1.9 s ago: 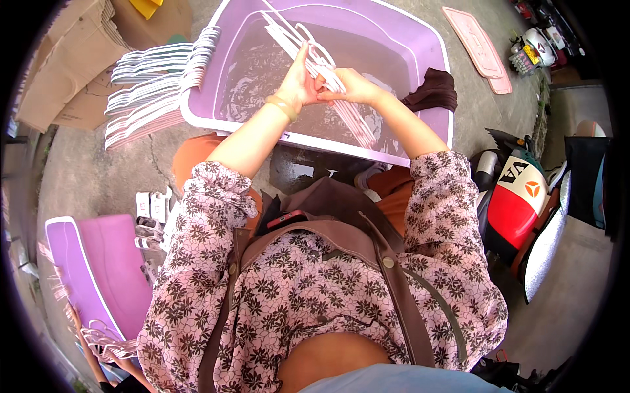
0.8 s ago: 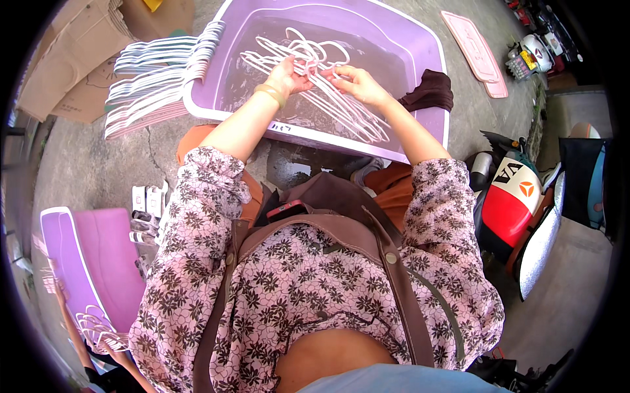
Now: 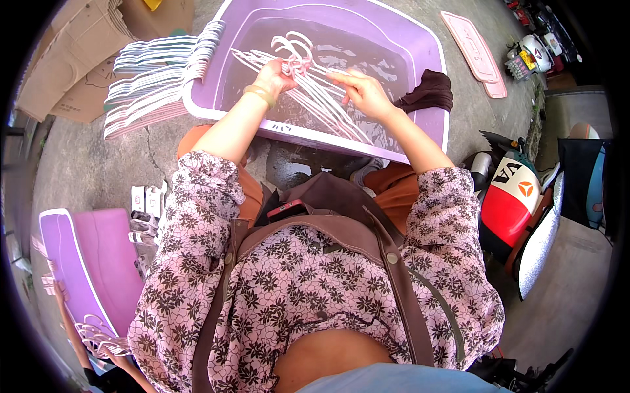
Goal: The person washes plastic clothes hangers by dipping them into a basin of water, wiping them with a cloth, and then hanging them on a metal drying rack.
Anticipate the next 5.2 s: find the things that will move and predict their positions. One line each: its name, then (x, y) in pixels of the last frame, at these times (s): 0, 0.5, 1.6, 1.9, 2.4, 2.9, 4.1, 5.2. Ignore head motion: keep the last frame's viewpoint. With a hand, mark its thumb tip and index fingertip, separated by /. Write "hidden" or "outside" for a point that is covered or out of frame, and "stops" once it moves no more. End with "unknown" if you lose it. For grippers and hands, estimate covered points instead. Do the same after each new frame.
bunch of pale pink hangers: (300, 81) (295, 74) (303, 78) (248, 82) (223, 90) (228, 89) (305, 81) (232, 104)
left hand: (283, 59)/(300, 59) (288, 53)/(297, 54) (285, 40)/(298, 42) (241, 49)/(257, 48) (205, 63)/(230, 61) (218, 61)/(236, 59) (294, 53)/(306, 52) (227, 90)/(240, 86)
right hand: (348, 86)/(329, 76) (372, 46)/(367, 27) (309, 32)/(310, 15) (308, 107)/(317, 90) (302, 150)/(296, 143) (303, 171)/(299, 168) (330, 100)/(323, 89) (299, 146)/(299, 136)

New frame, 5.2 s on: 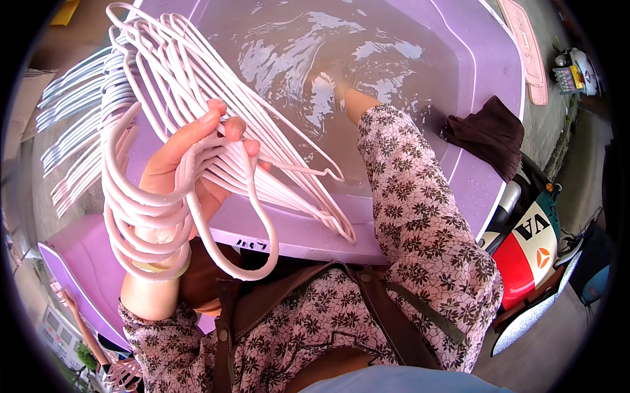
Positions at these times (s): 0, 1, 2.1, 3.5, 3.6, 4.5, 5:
bunch of pale pink hangers: (212, 142) (298, 75) (277, 53) (586, 105) (577, 93) (539, 331) (558, 268)
single pale pink hanger: hidden hidden (587, 189) (587, 189) (587, 189) (587, 189) (581, 168)
left hand: (204, 117)/(225, 107) (278, 23)/(298, 22) (245, 3)/(262, 1) unknown
right hand: (328, 109)/(330, 97) (451, 44)/(448, 24) (504, 130)/(508, 124) unknown

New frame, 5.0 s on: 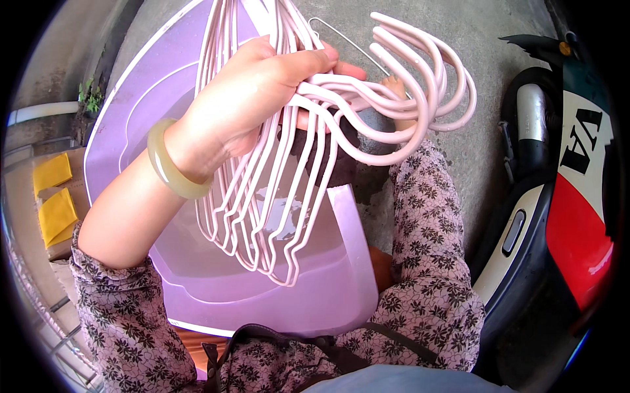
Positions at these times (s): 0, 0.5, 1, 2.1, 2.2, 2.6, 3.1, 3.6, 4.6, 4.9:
bunch of pale pink hangers: (290, 118) (357, 56) (278, 142) (252, 126) (252, 125) (247, 126) (257, 117) (249, 115) (263, 116) (253, 115)
single pale pink hanger: (346, 47) outside (216, 97) (170, 110) (170, 109) (171, 108) (137, 115) (148, 115) (114, 90) (98, 173)
left hand: (334, 54)/(352, 74) (374, 19)/(380, 28) (247, 118)/(256, 114) (246, 107)/(251, 102) (246, 105)/(250, 100) (243, 106)/(243, 104) (258, 99)/(263, 94) (254, 97)/(258, 93) (269, 99)/(273, 95) (256, 91)/(258, 87)
right hand: (394, 114)/(396, 110) (464, 76)/(459, 72) (333, 128)/(340, 135) (312, 97)/(324, 106) (313, 98)/(325, 108) (309, 99)/(322, 101) (265, 84)/(266, 85) (243, 32)/(249, 40) (158, 24)/(165, 10) (106, 113)/(118, 109)

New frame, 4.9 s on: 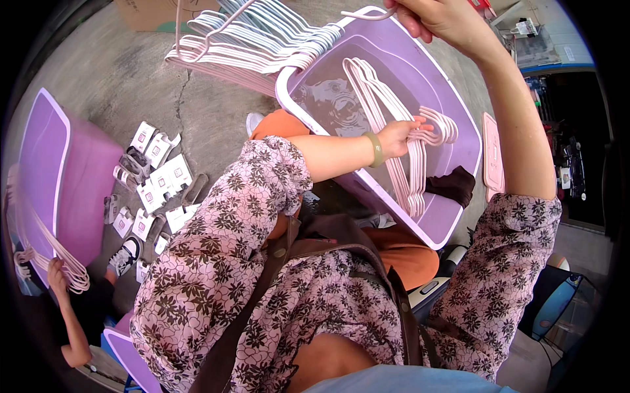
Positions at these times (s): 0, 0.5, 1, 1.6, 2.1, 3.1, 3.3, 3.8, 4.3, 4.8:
bunch of pale pink hangers: (394, 128) (381, 126) (385, 137) (355, 114) (354, 99) (359, 80) (363, 80) (380, 93) (374, 88) (402, 74)
single pale pink hanger: (236, 20) (235, 55) (216, 88) stops
dark brown cloth: (453, 186) (453, 186) (453, 186) (448, 179) (375, 129) (383, 149) (391, 151) (396, 171) (398, 172) (383, 166)
left hand: (419, 122)/(423, 121) (423, 142)/(431, 133) (390, 100)/(400, 102) (360, 80)/(369, 86) (361, 86)/(365, 85) (372, 70)/(383, 77) (384, 68)/(395, 77) (399, 69)/(413, 78) (385, 71)/(399, 79) (399, 6)/(413, 16)
right hand: outside/(393, 7) (302, 73)/(312, 78) (461, 112)/(455, 103) (440, 156)/(441, 152) (383, 138)/(383, 134) (390, 127)/(387, 126) (387, 139)/(403, 127) (390, 148)/(399, 126) (384, 144)/(415, 122) (392, 181)/(404, 166)

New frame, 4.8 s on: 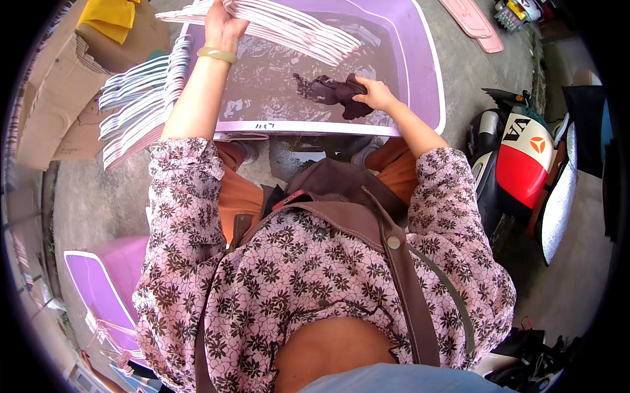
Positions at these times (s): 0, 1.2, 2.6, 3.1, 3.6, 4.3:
bunch of pale pink hangers: (268, 22) (291, 48) (314, 41) (315, 64) (316, 52) (306, 42)
dark brown cloth: (337, 93) (314, 96) outside (327, 3) (305, 24) (286, 16)
left hand: outside (294, 10)/(299, 32) (322, 61)/(315, 77) (328, 72)/(318, 86) (320, 68)/(315, 78) (315, 61)/(310, 76)
right hand: (357, 99)/(355, 80) (312, 88)/(309, 91) outside (352, 9)/(345, 1) (322, 27)/(308, 21) (310, 11)/(307, 8)

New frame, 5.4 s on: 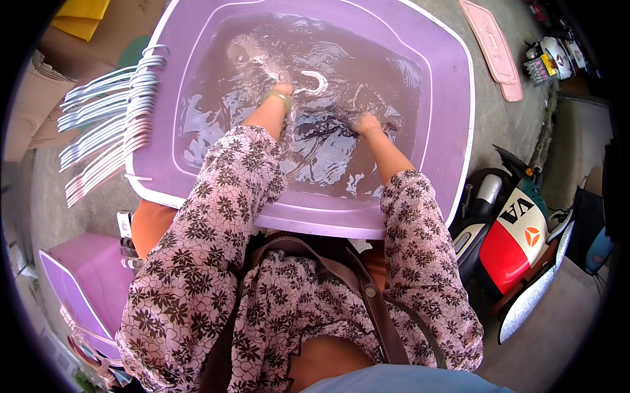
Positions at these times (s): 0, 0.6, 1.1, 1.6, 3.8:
bunch of pale pink hangers: (281, 84) (299, 121) (293, 85) (288, 100) (250, 97)
dark brown cloth: (330, 124) (307, 83) (316, 120) (362, 105) (329, 127)
left hand: (291, 88)/(292, 89) (306, 79)/(317, 82) (310, 106)/(316, 97) (296, 123)/(312, 112) (249, 50)/(263, 49)
right hand: (352, 123)/(352, 116) (300, 89)/(293, 60) (321, 96)/(319, 98) (383, 82)/(378, 82) (334, 115)/(332, 115)

